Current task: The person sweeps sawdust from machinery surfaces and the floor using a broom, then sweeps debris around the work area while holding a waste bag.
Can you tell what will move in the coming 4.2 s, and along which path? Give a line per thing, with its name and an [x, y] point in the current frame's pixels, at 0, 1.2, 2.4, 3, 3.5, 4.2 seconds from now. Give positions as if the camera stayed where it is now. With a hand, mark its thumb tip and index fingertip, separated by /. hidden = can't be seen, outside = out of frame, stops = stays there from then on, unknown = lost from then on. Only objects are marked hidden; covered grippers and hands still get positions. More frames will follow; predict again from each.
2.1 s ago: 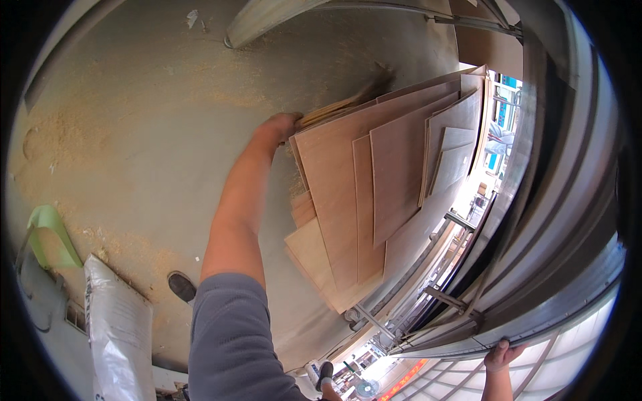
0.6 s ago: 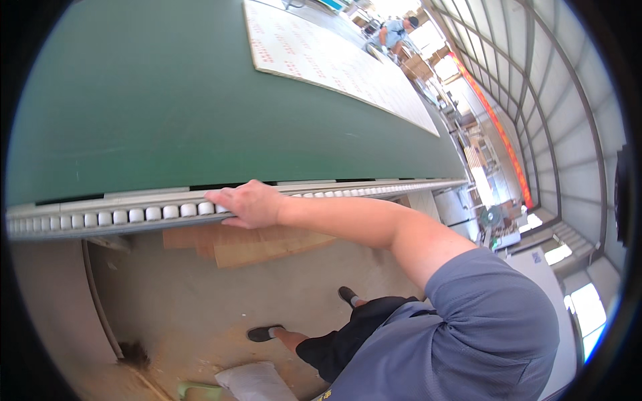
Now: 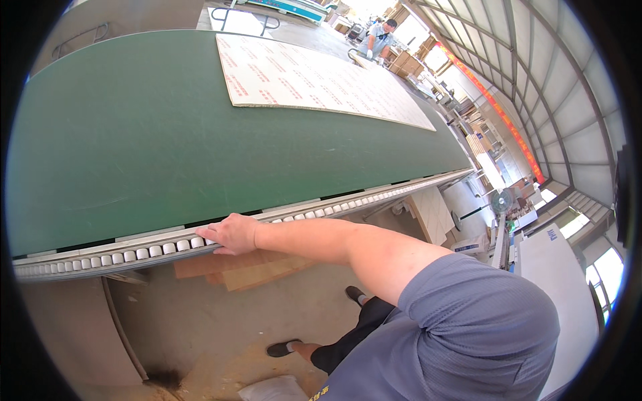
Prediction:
straw hand broom: [173, 391] [314, 348] outside [241, 375] [332, 378] [293, 355]
white printed waste sack: [273, 391] [273, 391] [273, 391] [273, 391] [273, 391] outside
left hand: [231, 389]/[224, 387] [322, 370]/[312, 365] outside [306, 367]/[299, 363] [358, 283]/[356, 282] [307, 400]/[305, 400]
right hand: [218, 254]/[202, 231] [209, 253]/[192, 231] [213, 237]/[193, 219] [267, 353]/[265, 351] [324, 355]/[317, 350] [275, 341]/[272, 337]

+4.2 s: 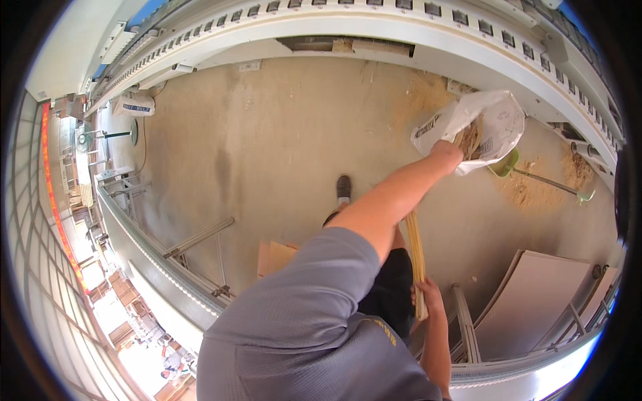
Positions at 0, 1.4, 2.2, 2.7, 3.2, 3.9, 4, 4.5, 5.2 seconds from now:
straw hand broom: [413, 233] [291, 110] [331, 100] [420, 133] [415, 88] [316, 87] [317, 76] [411, 75] [420, 161]
white printed waste sack: [471, 128] [225, 200] [232, 192] [237, 192] [237, 192] [230, 191] [232, 190] [236, 189] [235, 194]
left hand: [447, 163]/[447, 162] [223, 233]/[224, 231] [232, 205]/[226, 205] [233, 207]/[228, 204] [228, 206]/[225, 204] [221, 201]/[213, 200] [222, 203]/[216, 201] stops
right hand: [417, 281]/[415, 279] [321, 134]/[327, 136] [369, 133]/[377, 132] [419, 177]/[413, 184] [417, 126]/[426, 123] [348, 130]/[350, 122] [350, 107]/[351, 100] [412, 97]/[418, 95] [403, 216]/[411, 216]

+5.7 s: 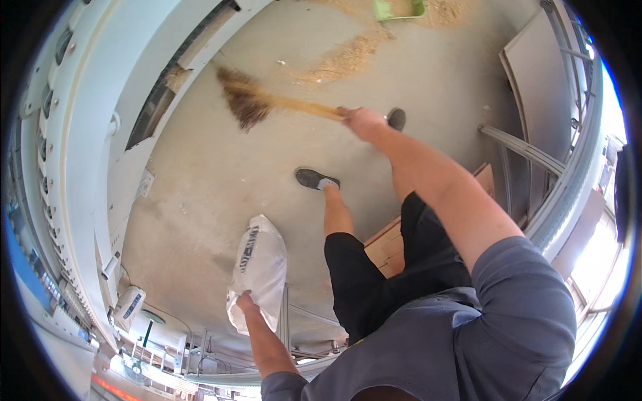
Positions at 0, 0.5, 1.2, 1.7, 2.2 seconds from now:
straw hand broom: [279, 102] [428, 68] [466, 62] [500, 86] [474, 17]
white printed waste sack: [258, 273] [248, 197] [331, 3] outside outside
left hand: [250, 290]/[246, 289] [257, 204]/[243, 193] outside outside unknown
right hand: [346, 121]/[341, 111] [466, 120]/[467, 110] [505, 90]/[500, 83] [518, 156]/[515, 151] [468, 26]/[466, 27]

